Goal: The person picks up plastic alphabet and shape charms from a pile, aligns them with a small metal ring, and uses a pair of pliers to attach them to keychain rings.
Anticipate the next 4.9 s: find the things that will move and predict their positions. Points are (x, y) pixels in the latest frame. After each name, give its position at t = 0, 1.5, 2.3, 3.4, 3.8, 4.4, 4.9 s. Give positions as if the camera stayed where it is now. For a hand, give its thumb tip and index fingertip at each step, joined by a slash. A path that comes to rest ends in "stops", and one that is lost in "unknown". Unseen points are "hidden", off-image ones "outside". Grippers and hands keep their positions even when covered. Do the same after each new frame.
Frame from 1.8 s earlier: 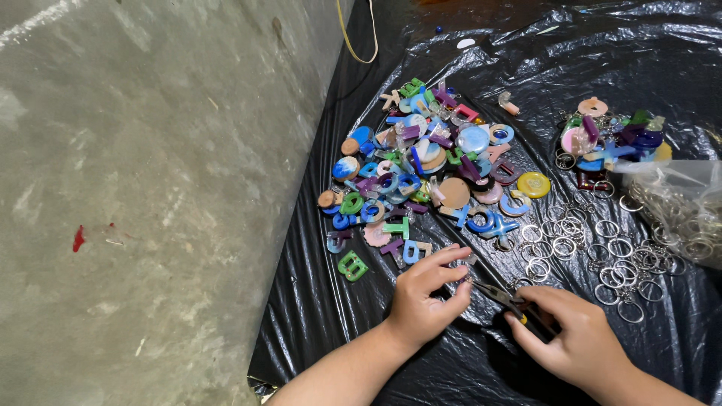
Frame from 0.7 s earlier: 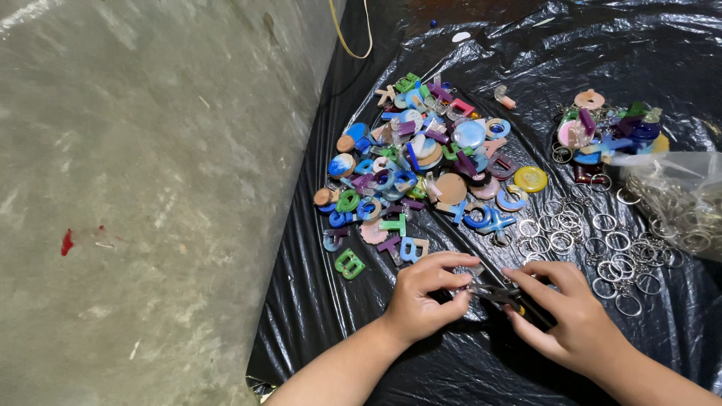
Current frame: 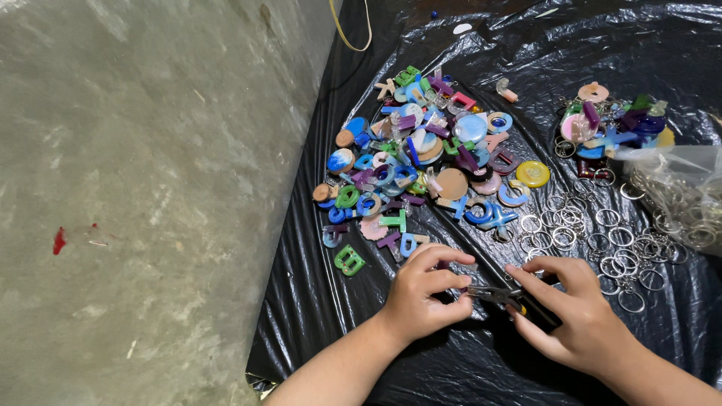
left hand: (468, 289)/(469, 285) (461, 279)/(460, 277) (464, 279)/(458, 276) (459, 274)/(461, 274) (462, 275)/(466, 253) (460, 282)/(462, 265) (459, 286)/(455, 268)
right hand: (514, 311)/(510, 269) (507, 313)/(506, 286) (504, 318)/(503, 296) (510, 316)/(507, 295) (510, 314)/(508, 297) (506, 317)/(502, 303) (502, 320)/(499, 304)

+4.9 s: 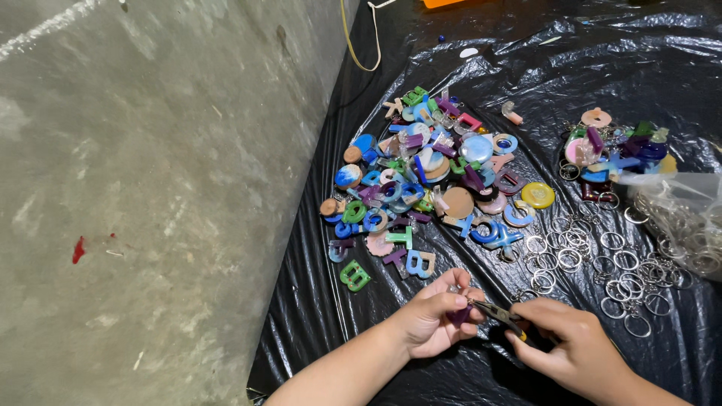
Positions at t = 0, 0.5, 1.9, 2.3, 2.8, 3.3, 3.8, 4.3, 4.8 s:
black and yellow pliers: (511, 321) (508, 318) (512, 329) (512, 346) (508, 354) (510, 362) (511, 361) (513, 343) (515, 324)
purple letter charm with keyring: (460, 314) (460, 307) (450, 330) (462, 343) (467, 347) (470, 363) (463, 371) (436, 340) (440, 321)
left hand: (468, 304)/(464, 286) (467, 299)/(455, 282) (467, 340)/(454, 339) (473, 350)/(459, 345) (471, 354)/(455, 357) (475, 371)/(461, 370) (480, 375)/(465, 366) (467, 336)/(452, 338) (471, 315)/(453, 316)
right hand: (511, 340)/(508, 323) (506, 339)/(502, 314) (512, 338)/(515, 310) (508, 368)/(494, 341) (504, 377)/(487, 347) (507, 383)/(486, 348) (509, 379)/(491, 340) (509, 357)/(506, 319) (517, 326)/(523, 304)

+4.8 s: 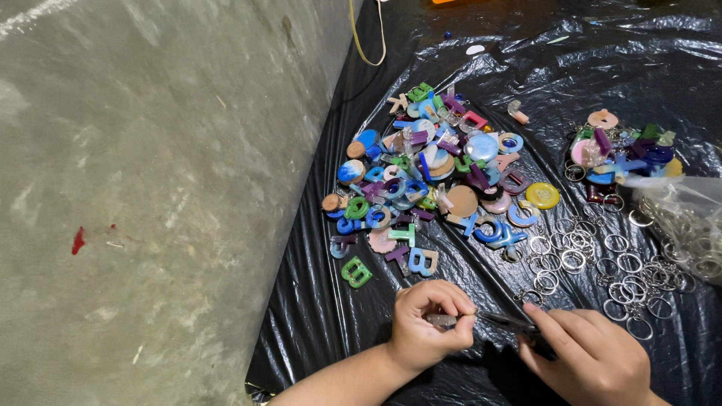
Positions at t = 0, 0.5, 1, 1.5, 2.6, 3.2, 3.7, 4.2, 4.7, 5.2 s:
black and yellow pliers: (518, 326) (517, 326) (514, 323) (509, 325) (510, 328) (509, 327) (527, 305) (552, 312) (532, 296) (651, 148)
purple letter charm with keyring: (442, 321) (444, 326) (451, 304) (449, 303) (446, 304) (446, 303) (448, 281) (465, 304) (494, 298) (627, 160)
left hand: (474, 316)/(456, 316) (478, 320)/(459, 319) (469, 307)/(454, 296) (470, 307)/(455, 297) (469, 311)/(453, 300) (469, 309)/(453, 298) (466, 284)/(465, 283) (472, 287)/(474, 285) (484, 304)/(479, 291) (454, 276)/(462, 270)
right hand: (520, 327)/(526, 306) (519, 330)/(525, 306) (512, 338)/(514, 307) (509, 341)/(513, 311) (510, 345)/(513, 322) (509, 344)/(513, 323) (522, 322)/(527, 297) (515, 323)/(536, 320) (501, 310)/(502, 304) (625, 177)/(640, 174)

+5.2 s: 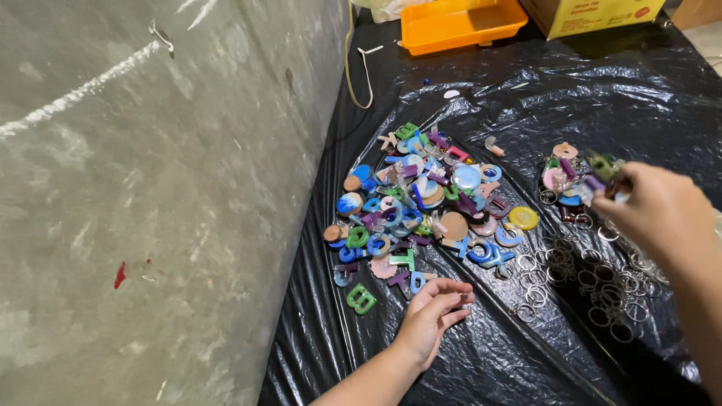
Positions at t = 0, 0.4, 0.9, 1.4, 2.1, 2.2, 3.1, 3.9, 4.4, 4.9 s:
black and yellow pliers: (609, 175) (629, 161) (609, 287) (559, 323) (561, 302) (553, 305) (564, 295) (570, 285) (555, 277) (559, 319)
purple letter charm with keyring: (592, 185) (563, 185) (531, 185) stops
metal keyring with chain: hidden hidden hidden hidden hidden hidden hidden hidden (552, 294) (531, 331)
left hand: (457, 295)/(463, 289) (444, 282)/(447, 283) (428, 271)/(430, 271) (433, 270)/(436, 270) (447, 281)/(447, 281) (468, 300)/(472, 286) (503, 344)/(508, 311) (506, 340)/(505, 306) (503, 336)/(504, 312) (517, 332)/(521, 319)
right hand: (592, 199)/(603, 196) (607, 179)/(623, 194) (598, 310)/(598, 288) (562, 349)/(538, 300) (563, 331)/(554, 280) (559, 335)/(531, 280) (564, 319)/(561, 281) (564, 293)/(569, 287) (559, 291)/(555, 273) (545, 334)/(538, 333)

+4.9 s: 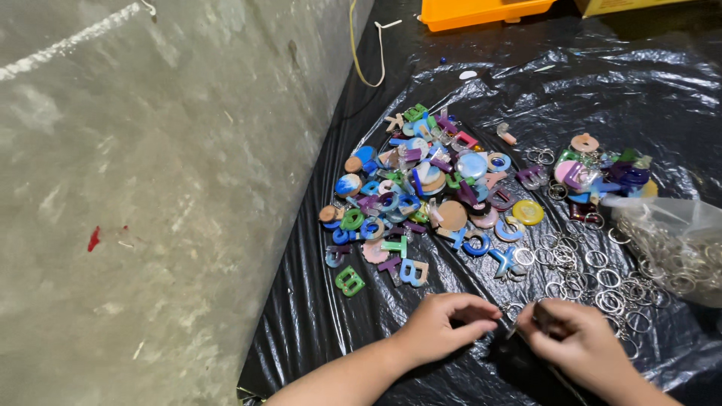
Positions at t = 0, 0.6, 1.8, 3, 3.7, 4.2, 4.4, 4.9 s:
black and yellow pliers: (544, 319) (529, 327) (502, 330) (506, 332) (514, 333) (510, 335) (508, 339) (505, 344)
metal keyring with chain: (513, 328) (499, 335) (464, 297) (469, 313) (472, 320) (472, 328) (464, 321) (466, 333)
left hand: (493, 328)/(500, 315) (493, 334)/(495, 319) (470, 304)/(466, 296) (470, 308)/(474, 304) (474, 315)/(478, 311) (471, 316)/(476, 312) (465, 317)/(477, 316) (462, 322)/(466, 332)
right hand: (527, 333)/(519, 331) (510, 337)/(508, 341) (504, 357)/(498, 322) (507, 353)/(497, 325) (510, 343)/(508, 328) (509, 346)/(505, 330) (508, 348)/(506, 332) (504, 356)/(501, 338)

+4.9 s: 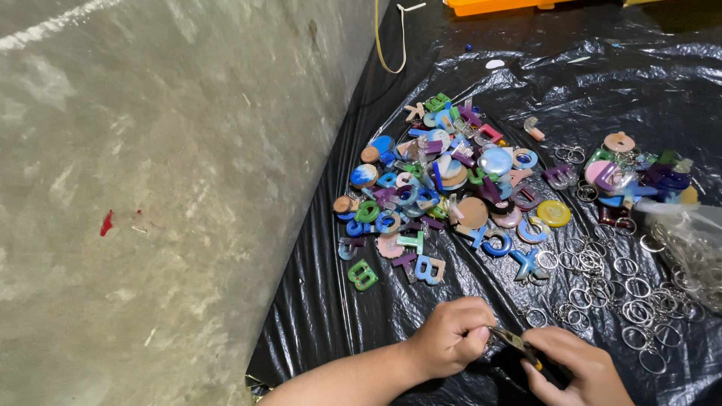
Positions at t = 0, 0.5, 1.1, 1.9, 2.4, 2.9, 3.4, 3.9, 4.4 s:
black and yellow pliers: (526, 351) (527, 352) (526, 354) (523, 365) (523, 366) (529, 347) (529, 336) stops
metal keyring with chain: (489, 339) (491, 340) (490, 344) (489, 356) (490, 362) (491, 327) (486, 315) stops
left hand: (486, 328)/(488, 338) (489, 328)/(494, 339) (487, 330)/(492, 344) (488, 342)/(486, 359) (490, 346)/(479, 366) (491, 326)/(491, 326) (487, 311)/(482, 314) (490, 315)/(484, 316) (491, 317)/(488, 316)
right hand: (524, 363)/(522, 344) (526, 364)/(524, 345) (524, 363)/(521, 344) (518, 365)/(517, 363) (521, 368)/(520, 364) (527, 356)/(527, 344) (532, 347)/(528, 328) stops

